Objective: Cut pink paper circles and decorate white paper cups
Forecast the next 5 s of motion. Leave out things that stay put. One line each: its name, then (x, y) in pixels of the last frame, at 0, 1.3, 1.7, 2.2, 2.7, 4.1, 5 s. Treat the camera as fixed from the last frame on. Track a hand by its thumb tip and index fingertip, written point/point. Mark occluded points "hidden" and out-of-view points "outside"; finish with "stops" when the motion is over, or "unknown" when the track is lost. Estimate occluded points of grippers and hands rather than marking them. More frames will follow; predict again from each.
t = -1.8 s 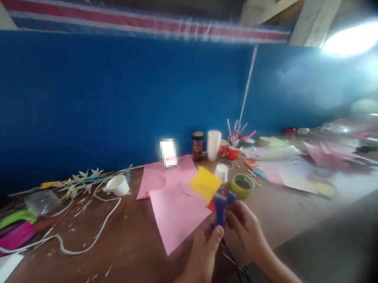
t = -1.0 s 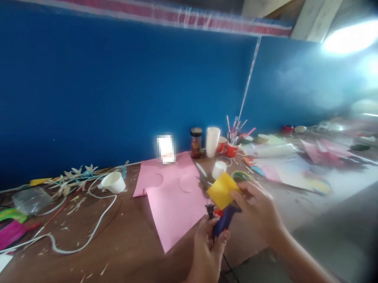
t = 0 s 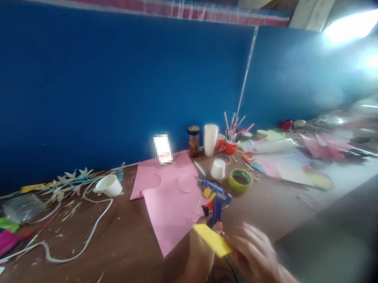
yellow paper piece: (213, 240) (216, 189) (214, 188) (224, 193) (231, 186) (254, 164) (250, 158)
left hand: (221, 222)/(219, 224) (223, 214)/(221, 217) (221, 213)/(219, 215) (219, 215)/(219, 215) (218, 213)/(217, 215) (218, 214)/(219, 214) (212, 219)/(220, 214)
right hand: (233, 243)/(227, 241) (224, 201)/(215, 193) (218, 194)/(217, 197) (218, 188)/(223, 195) (226, 182)/(221, 178) (260, 161)/(259, 163) (259, 165)/(257, 167)

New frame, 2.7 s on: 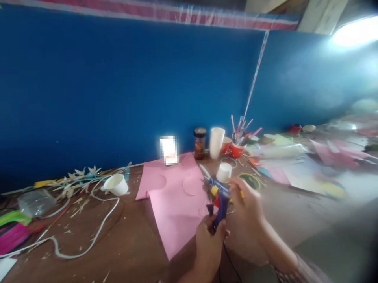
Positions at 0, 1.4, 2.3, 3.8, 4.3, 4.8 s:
blue hot glue gun: (221, 197) (223, 198) (220, 197) (173, 198) (188, 189) (191, 196)
yellow paper piece: (240, 191) (263, 169) (259, 163) stops
left hand: (225, 218)/(223, 220) (225, 220)/(226, 219) (220, 224)/(227, 219) (165, 233)/(183, 224) (188, 217)/(197, 209) (195, 224)/(197, 205)
right hand: (233, 186)/(228, 182) (268, 166)/(267, 169) (268, 171)/(265, 173) (251, 145)/(262, 133) (226, 195)/(224, 193) (198, 227)/(195, 207)

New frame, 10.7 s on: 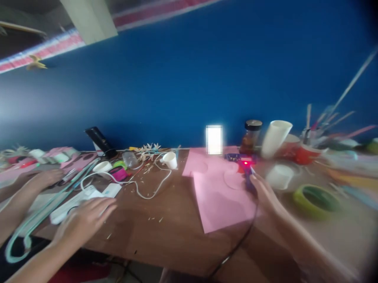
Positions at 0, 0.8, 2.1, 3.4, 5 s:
blue hot glue gun: (246, 164) (253, 170) (253, 171) (326, 188) (316, 189)
large pink paper sheet: (222, 197) (222, 197) (222, 197) (222, 197) (223, 212)
right hand: (249, 175)/(245, 180) (260, 182)/(250, 184) (256, 184)/(250, 185) (339, 206)/(341, 199) (290, 241)/(273, 213)

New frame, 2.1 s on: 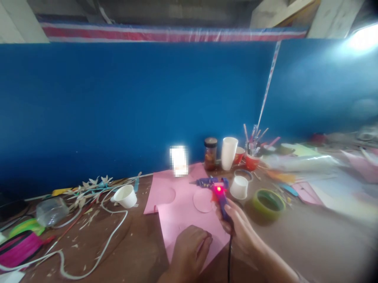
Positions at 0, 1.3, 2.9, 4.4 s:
blue hot glue gun: (219, 190) (272, 191) (266, 195) (266, 195)
large pink paper sheet: (189, 222) (189, 222) (198, 253) (186, 232)
left hand: (208, 238)/(212, 242) (220, 249)/(222, 248) outside/(189, 249) (192, 231)/(190, 217)
right hand: (224, 205)/(219, 208) (283, 205)/(282, 198) outside/(243, 251) (208, 259)/(198, 234)

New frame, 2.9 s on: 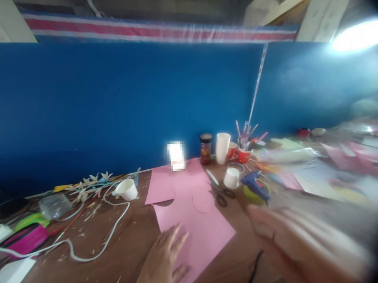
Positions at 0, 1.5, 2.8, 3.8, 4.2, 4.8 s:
large pink paper sheet: (195, 232) (184, 216) stops
left hand: (186, 260)/(187, 230) (189, 216)/(187, 205) (188, 218)/(186, 208) (187, 218)/(187, 208) (187, 220)/(188, 210) (187, 220)/(188, 212)
right hand: (244, 240)/(229, 218) (204, 237)/(195, 218) unknown

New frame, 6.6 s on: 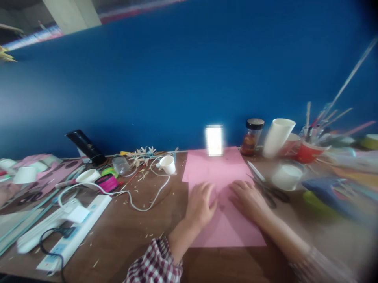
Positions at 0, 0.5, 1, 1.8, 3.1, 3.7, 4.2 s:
white paper cup with handle: (168, 164) (168, 164) (168, 164) (168, 164) (161, 153) (215, 180) (217, 182)
left hand: (214, 197)/(213, 183) (163, 171)/(156, 161) unknown

